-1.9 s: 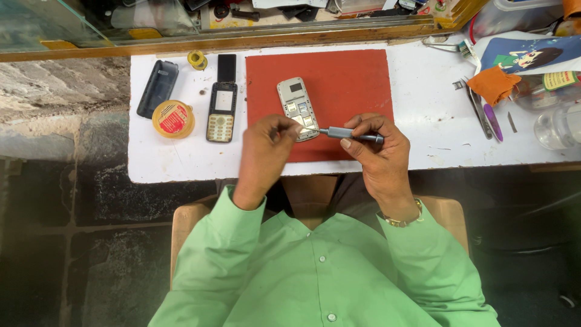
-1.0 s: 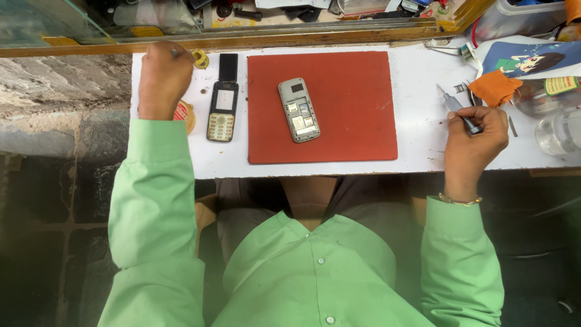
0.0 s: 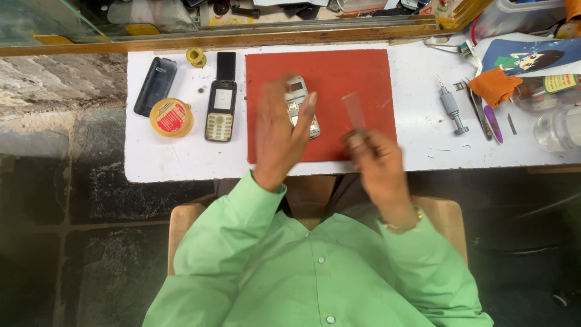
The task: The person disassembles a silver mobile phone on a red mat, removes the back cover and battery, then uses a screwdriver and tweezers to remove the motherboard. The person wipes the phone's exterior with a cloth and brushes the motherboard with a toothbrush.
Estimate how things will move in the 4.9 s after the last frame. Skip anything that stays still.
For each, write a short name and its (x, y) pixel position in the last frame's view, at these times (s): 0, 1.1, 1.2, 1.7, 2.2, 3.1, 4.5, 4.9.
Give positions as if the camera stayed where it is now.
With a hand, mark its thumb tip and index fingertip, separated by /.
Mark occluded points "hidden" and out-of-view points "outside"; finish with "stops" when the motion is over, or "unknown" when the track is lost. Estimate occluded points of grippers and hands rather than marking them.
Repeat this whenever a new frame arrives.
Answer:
long silver tweezers: (356, 118) (421, 110) (422, 110) (415, 113) (410, 111) (394, 92) (390, 105) (390, 98)
silver mobile phone body: (300, 107) (282, 100) (293, 95) (322, 71) (327, 84) stops
left hand: (315, 102)/(296, 82) (266, 90)/(284, 84) (271, 87)/(294, 78) (303, 46)/(336, 47) (303, 55)/(344, 62) (310, 55)/(339, 64) (296, 50)/(339, 62) (296, 51)/(338, 61)
right hand: (357, 137)/(348, 140) (398, 109)/(402, 101) (398, 108)/(403, 101) (391, 114)/(393, 107) (386, 116)/(388, 111) (383, 97)/(382, 87) (385, 113)/(384, 98) (380, 105)/(383, 89)

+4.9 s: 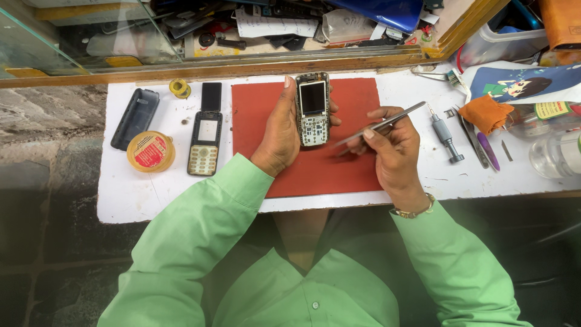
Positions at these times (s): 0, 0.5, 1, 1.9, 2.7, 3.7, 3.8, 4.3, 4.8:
long silver tweezers: (381, 124) (388, 120) (368, 141) (357, 146) (356, 145) (355, 144) (361, 139) (374, 138) (377, 138)
silver mobile phone body: (313, 110) (318, 114) (311, 115) (314, 116) (314, 118) (314, 123) (313, 126) (313, 132) (316, 133)
left hand: (284, 79)/(327, 89) (293, 82)/(335, 91) (281, 78)/(327, 93) (282, 84)/(327, 94) (282, 88)/(325, 96) (285, 91)/(320, 97) (284, 89)/(319, 96) (287, 90)/(328, 106) (288, 90)/(326, 106)
right hand: (371, 131)/(373, 115) (382, 126)/(391, 112) (355, 134)/(364, 119) (342, 138)/(350, 120) (342, 137)/(351, 119) (337, 129)/(346, 115) (342, 128)/(351, 114) (350, 127)/(357, 115) (353, 130)/(360, 117)

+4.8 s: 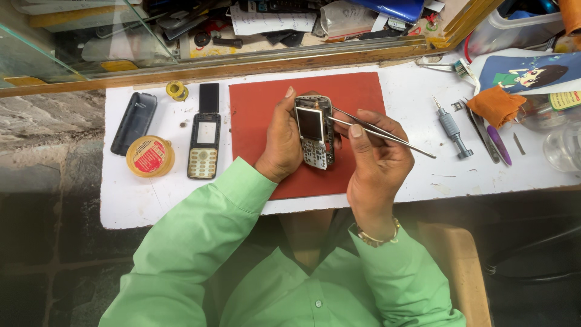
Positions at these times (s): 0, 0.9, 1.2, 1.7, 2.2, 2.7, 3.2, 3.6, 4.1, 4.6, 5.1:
long silver tweezers: (381, 135) (360, 130) (363, 96) (404, 96) (329, 124) (330, 116) (372, 111) (377, 116) (378, 118) (377, 118) (368, 132)
silver mobile phone body: (318, 131) (323, 128) (321, 128) (316, 118) (313, 114) (311, 114) (298, 109) (249, 110) (210, 107) (214, 110) (210, 113)
blue phone motherboard: (312, 134) (323, 130) (330, 132) (322, 125) (320, 119) (332, 113) (356, 113) (352, 111) (348, 108) (346, 108) (325, 129)
left hand: (288, 88)/(328, 103) (299, 91)/(342, 114) (305, 93)/(344, 117) (290, 81)/(340, 94) (283, 79)/(327, 88) (281, 77)/(325, 88) (262, 67)/(314, 81) (244, 65)/(243, 69) (213, 75)/(198, 68) (212, 84)/(197, 75) (305, 105)/(308, 95)
right hand: (355, 128)/(362, 113) (347, 115)/(357, 95) (349, 104)/(351, 90) (397, 93)/(396, 92) (323, 131)/(338, 122) (335, 125)/(334, 110) (373, 116)/(361, 106) (368, 112)/(357, 102) (364, 111)/(354, 101) (362, 110)/(352, 100) (344, 119)/(335, 112)

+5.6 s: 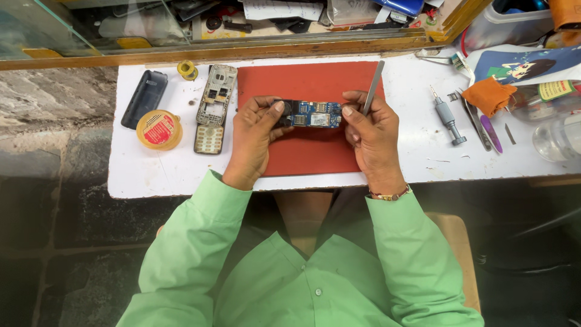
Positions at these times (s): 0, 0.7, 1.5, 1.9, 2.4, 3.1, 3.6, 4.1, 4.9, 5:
long silver tweezers: (372, 91) (364, 84) (396, 96) (396, 106) stops
blue phone motherboard: (309, 114) (309, 118) (305, 114) (305, 113) (320, 119) (321, 127) stops
purple and white toothbrush: (484, 118) (484, 118) (484, 118) (484, 118) (484, 118) (484, 118) (484, 120) (471, 119) (422, 167) (373, 161)
left hand: (279, 103)/(278, 101) (274, 109)/(285, 102) (277, 108)/(281, 97) (281, 110)/(279, 95) (296, 118)/(293, 95) (300, 126)/(301, 114) (310, 143)/(305, 117) (310, 143)/(307, 119) (306, 146)/(306, 119) (304, 146)/(306, 118)
right hand: (346, 110)/(347, 97) (348, 112)/(348, 105) (402, 112)/(409, 92) (369, 116)/(379, 100) (337, 121)/(344, 105) (404, 119)/(412, 111) (480, 134)/(493, 128) (485, 130)/(485, 130) (417, 182)/(424, 154) (386, 196)/(387, 165)

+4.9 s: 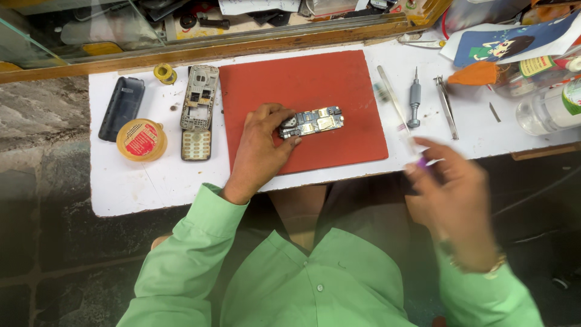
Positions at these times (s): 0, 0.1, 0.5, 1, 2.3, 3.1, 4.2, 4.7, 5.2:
purple and white toothbrush: (416, 153) (367, 152) (318, 167) (320, 171) (325, 146) (317, 150) (320, 165) (371, 155) (357, 163)
left hand: (297, 141)/(295, 113) (295, 141)/(295, 112) (294, 140)/(297, 114) (295, 139)/(297, 113) (294, 141)/(296, 114) (294, 141)/(296, 112) (290, 142)/(290, 103) (307, 148)/(308, 112) (322, 159)/(324, 129)
right hand: (410, 167)/(415, 139) (381, 184)/(380, 153) (327, 209)/(321, 173) (328, 212)/(323, 175) (331, 189)/(327, 154) (323, 195)/(320, 158) (338, 203)/(322, 172) (377, 186)/(374, 156) (366, 192)/(358, 167)

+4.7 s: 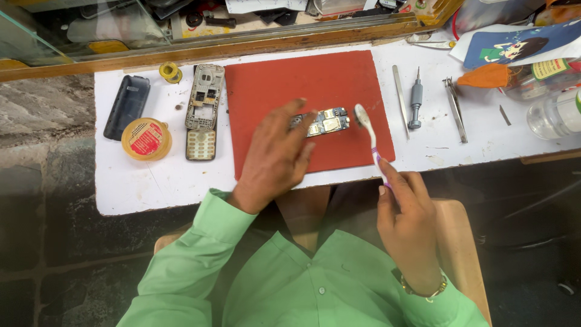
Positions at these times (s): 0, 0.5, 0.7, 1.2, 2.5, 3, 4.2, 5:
purple and white toothbrush: (377, 157) (361, 165) (355, 147) (353, 139) (365, 161) (366, 161) (384, 133) (354, 115)
left hand: (311, 149)/(313, 112) (326, 160)/(329, 130) (324, 158)/(329, 130) (323, 158)/(329, 130) (324, 159)/(330, 133) stops
right hand: (382, 189)/(379, 159) (370, 195)/(363, 169) (364, 183)/(358, 156) (365, 174)/(357, 147) (374, 194)/(367, 165) (372, 193)/(367, 164) (416, 151)/(390, 131) (392, 118)/(365, 112)

